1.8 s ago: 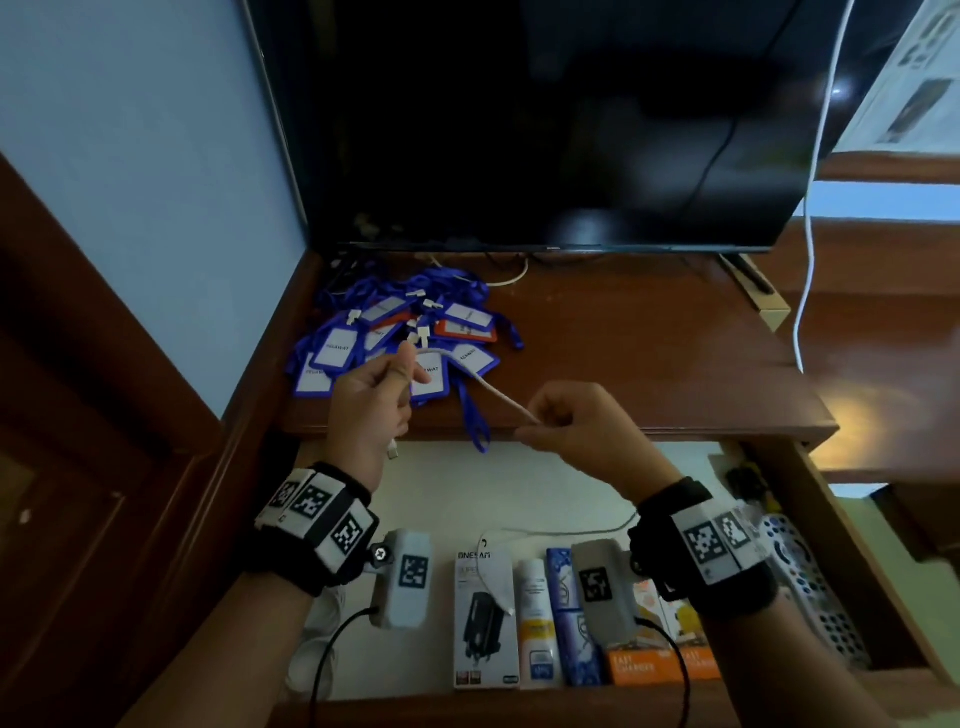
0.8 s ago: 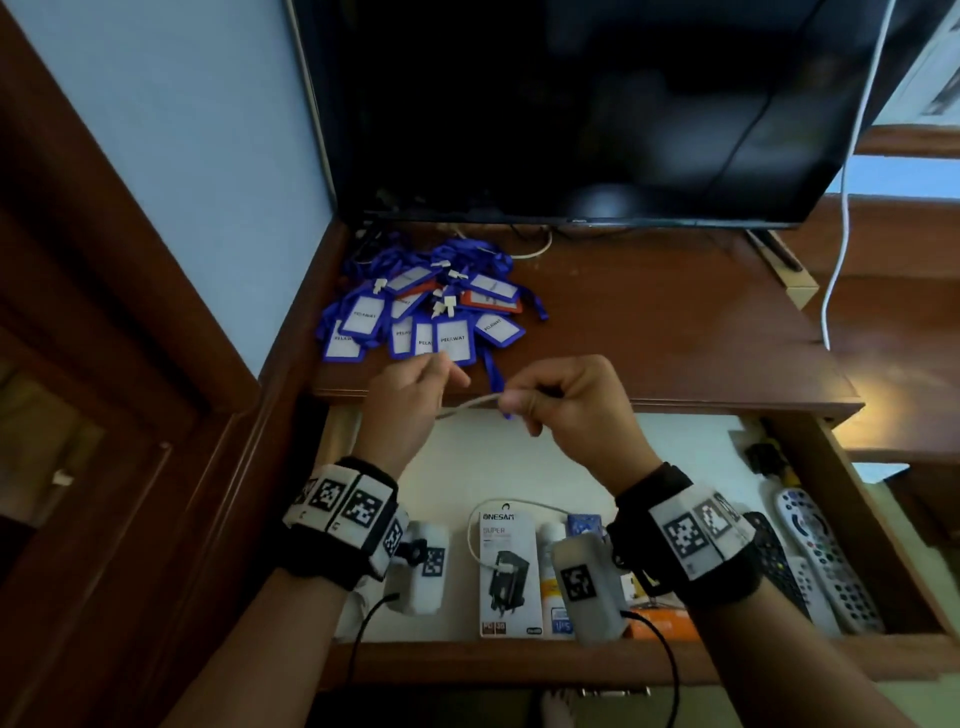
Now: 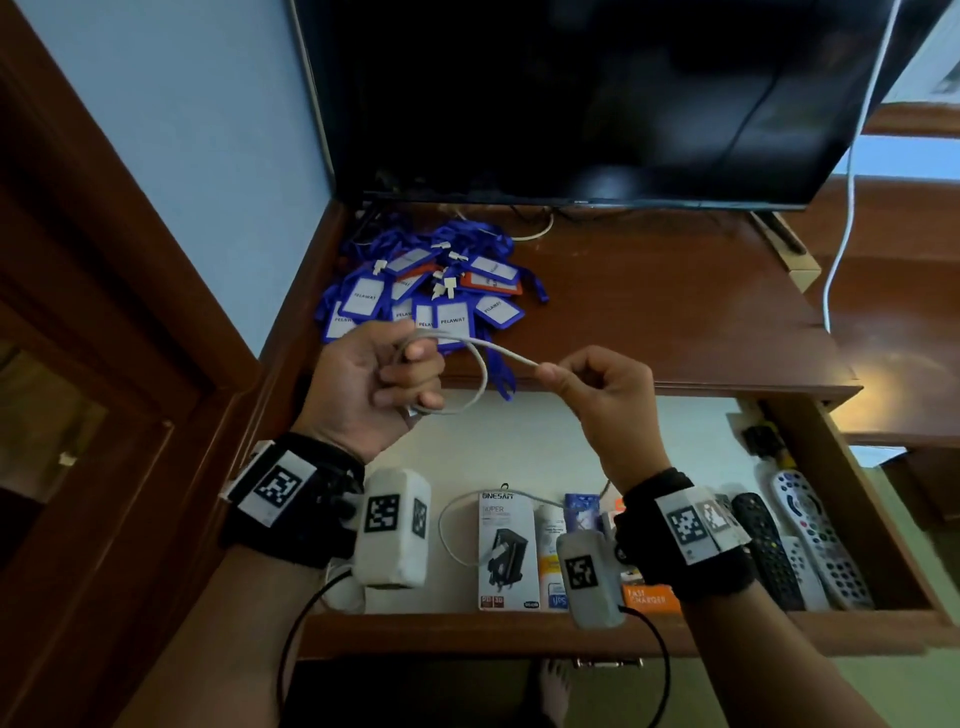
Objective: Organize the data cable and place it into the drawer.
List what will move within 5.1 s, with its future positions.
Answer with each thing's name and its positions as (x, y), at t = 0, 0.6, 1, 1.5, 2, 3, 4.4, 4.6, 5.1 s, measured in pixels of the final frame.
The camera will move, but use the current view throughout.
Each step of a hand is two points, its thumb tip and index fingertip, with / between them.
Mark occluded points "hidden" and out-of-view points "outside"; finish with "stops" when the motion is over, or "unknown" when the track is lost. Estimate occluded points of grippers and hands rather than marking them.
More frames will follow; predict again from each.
white data cable: (468, 357) (418, 357) (379, 350) (367, 338) (436, 354) (527, 389) (439, 353) (435, 335) (487, 379)
left hand: (423, 325)/(415, 355) (355, 325)/(332, 373) (312, 345)/(320, 368) (290, 315)/(288, 350) (380, 289)/(416, 297) (496, 327)/(494, 376) (397, 316)/(410, 341) (396, 311)/(406, 332) (455, 330)/(476, 378)
right hand: (539, 365)/(559, 387) (552, 381)/(571, 392) (596, 354)/(615, 364) (566, 414)/(587, 427) (507, 470)/(513, 482) (541, 374)/(545, 406) (571, 418)/(583, 431) (535, 430)/(546, 445) (516, 412)/(527, 450)

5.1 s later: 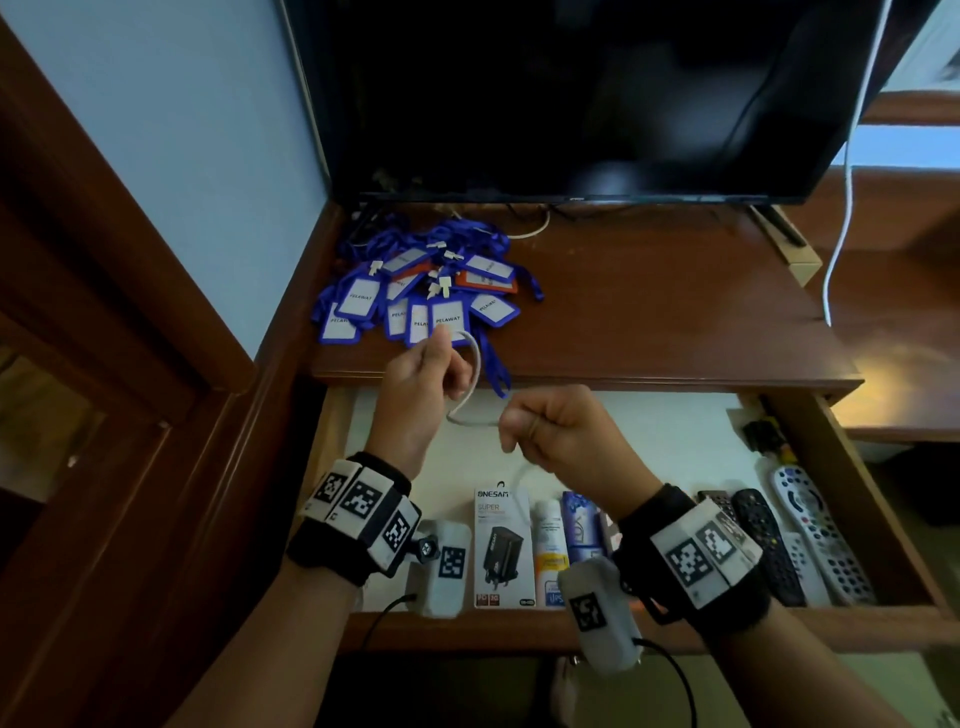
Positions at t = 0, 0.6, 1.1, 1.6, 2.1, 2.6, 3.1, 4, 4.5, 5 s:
white data cable: (471, 375) (499, 426) (430, 395) (452, 437) (499, 457) (500, 463) (500, 451) (479, 460) (478, 451) (479, 446)
left hand: (440, 327)/(461, 375) (477, 366)/(493, 414) (383, 360)/(390, 390) (449, 366)/(473, 386) (501, 403)/(511, 453) (509, 412)/(505, 441) (487, 443)/(489, 427) (467, 447)/(470, 432) (467, 432)/(464, 412) (469, 428)/(454, 410)
right hand: (500, 408)/(511, 446) (513, 370)/(524, 410) (540, 432)/(561, 451) (486, 469)/(495, 489) (517, 421)/(536, 437) (505, 438)/(528, 459) (509, 441)/(522, 450) (506, 433)/(482, 457) (505, 459)/(508, 425) (502, 460)/(509, 446)

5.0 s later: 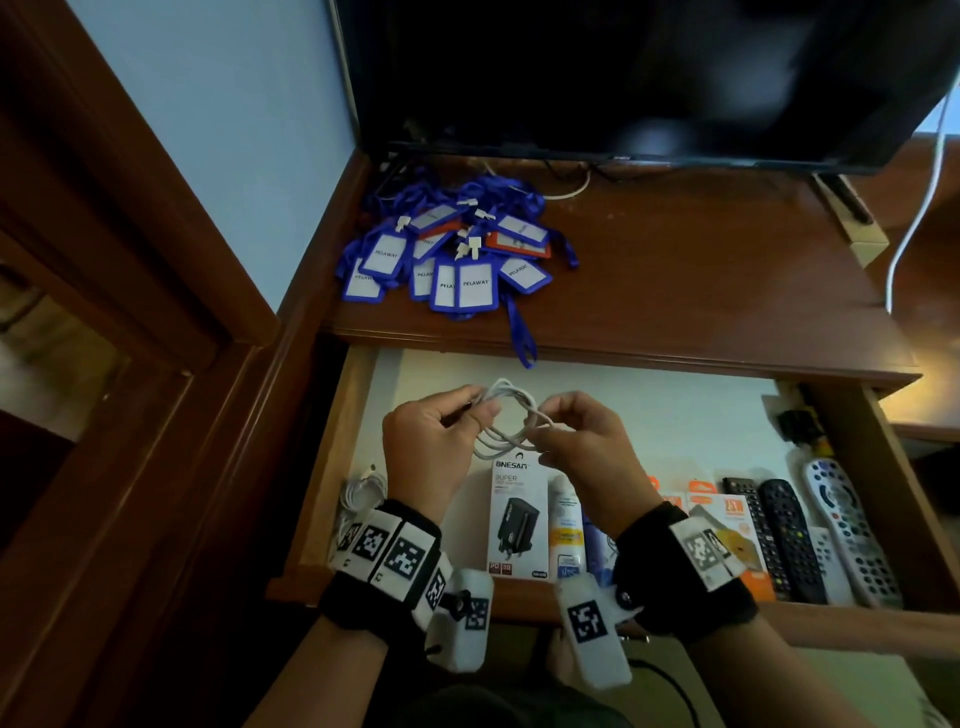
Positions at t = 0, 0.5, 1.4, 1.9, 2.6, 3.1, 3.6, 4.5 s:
white data cable: (504, 419) (490, 404) (513, 373) (528, 368) (529, 369) (544, 366) (522, 391) (392, 435)
left hand: (495, 399)/(480, 380) (474, 390)/(465, 367) (496, 359)/(493, 356) (515, 355)/(514, 345) (514, 359)/(488, 365) (500, 381)/(498, 375) (495, 428)/(514, 423) (392, 426)/(388, 428)
right hand: (527, 435)/(536, 421) (554, 406)/(564, 424) (527, 386)/(518, 383) (535, 372)/(524, 382) (547, 367)/(542, 378) (561, 375)/(554, 380) (547, 376)/(538, 401) (443, 376)/(449, 399)

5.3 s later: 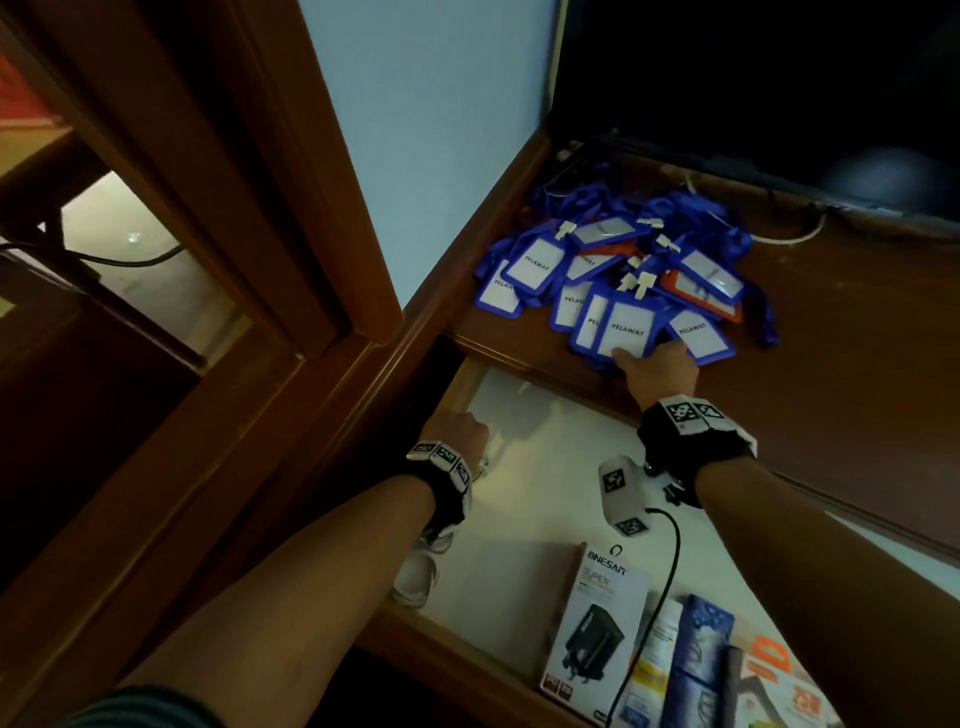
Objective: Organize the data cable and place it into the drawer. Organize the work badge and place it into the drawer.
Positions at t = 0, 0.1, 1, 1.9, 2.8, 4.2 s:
blue work badge with lanyard: (627, 330) (625, 329) (772, 256) outside outside (816, 629)
left hand: (476, 450)/(467, 443) (477, 455)/(470, 448) (723, 280)/(738, 216) (893, 274)/(863, 305) outside (737, 550)/(722, 530)
right hand: (616, 350)/(657, 352) (615, 348)/(639, 366) (789, 259)/(840, 277) outside outside (828, 615)/(808, 598)

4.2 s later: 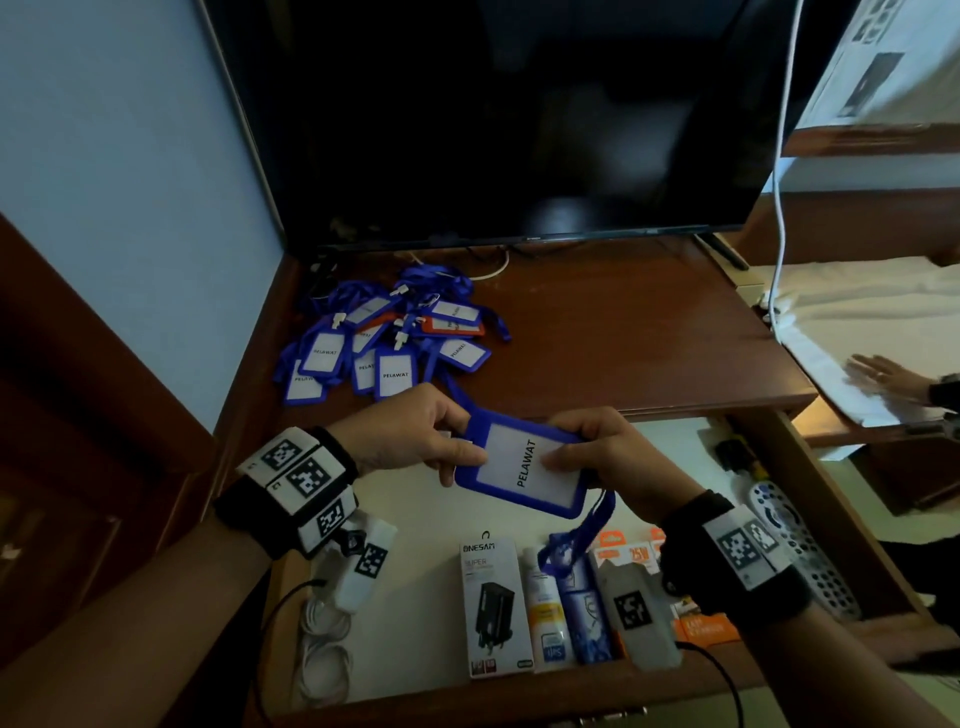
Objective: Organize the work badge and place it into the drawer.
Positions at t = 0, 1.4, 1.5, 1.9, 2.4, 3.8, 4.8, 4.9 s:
blue work badge with lanyard: (523, 462) (529, 474) (542, 503) (547, 484) (502, 403) (447, 420) (454, 595) (454, 589)
left hand: (484, 451)/(482, 449) (498, 479)/(490, 473) (505, 505)/(495, 497) (502, 488)/(509, 480) (471, 428)/(475, 433) (420, 457)/(427, 441) (441, 607)/(443, 585) (444, 602)/(444, 581)
right hand: (541, 458)/(534, 457) (533, 410)/(549, 436) (536, 421)/(560, 442) (536, 465)/(552, 479) (503, 457)/(516, 497) (474, 433)/(478, 441) (454, 361)/(486, 364) (463, 358)/(478, 365)

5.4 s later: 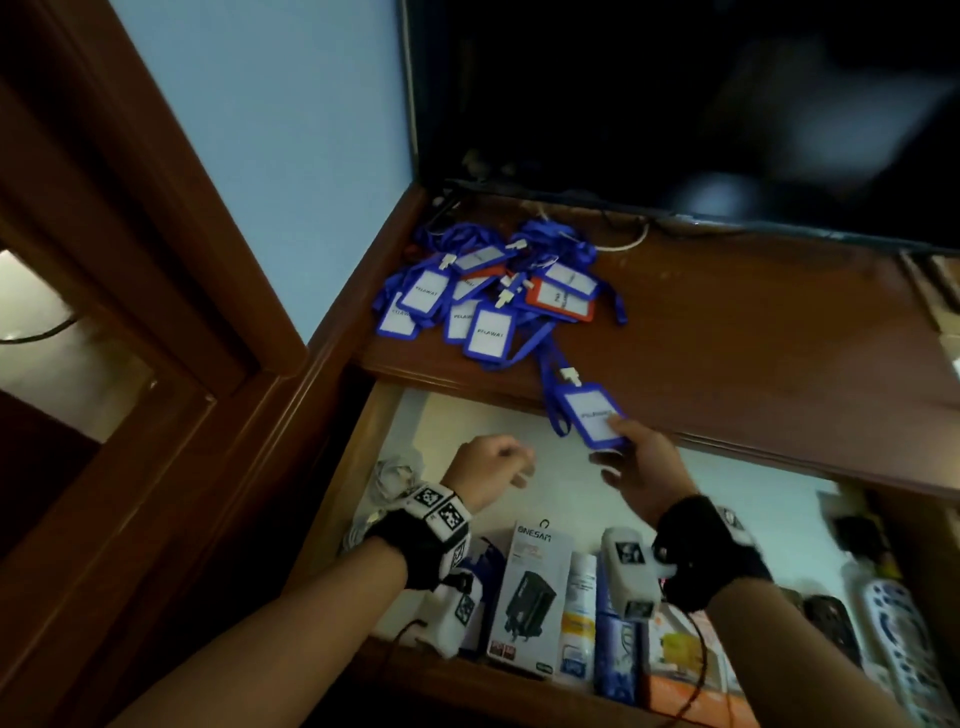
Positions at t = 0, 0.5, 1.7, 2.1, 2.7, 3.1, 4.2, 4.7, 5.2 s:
blue work badge with lanyard: (594, 416) (686, 450) (692, 468) (687, 541) (643, 480) (618, 579) (619, 710) (602, 640) (594, 477)
left hand: (530, 449)/(536, 463) (591, 285)/(614, 296) (698, 448)/(694, 426) (693, 518)/(718, 465) (628, 438)/(636, 379) (578, 521)/(597, 495) (581, 626)/(576, 622) (550, 591)/(565, 600) (543, 460)/(555, 464)
right hand: (607, 422)/(601, 424) (701, 462)/(690, 459) (719, 482)/(692, 485) (761, 475)/(697, 478) (647, 520)/(635, 525) (653, 569)/(663, 603) (661, 576)/(651, 591) (630, 611)/(616, 646) (603, 574)/(614, 642)

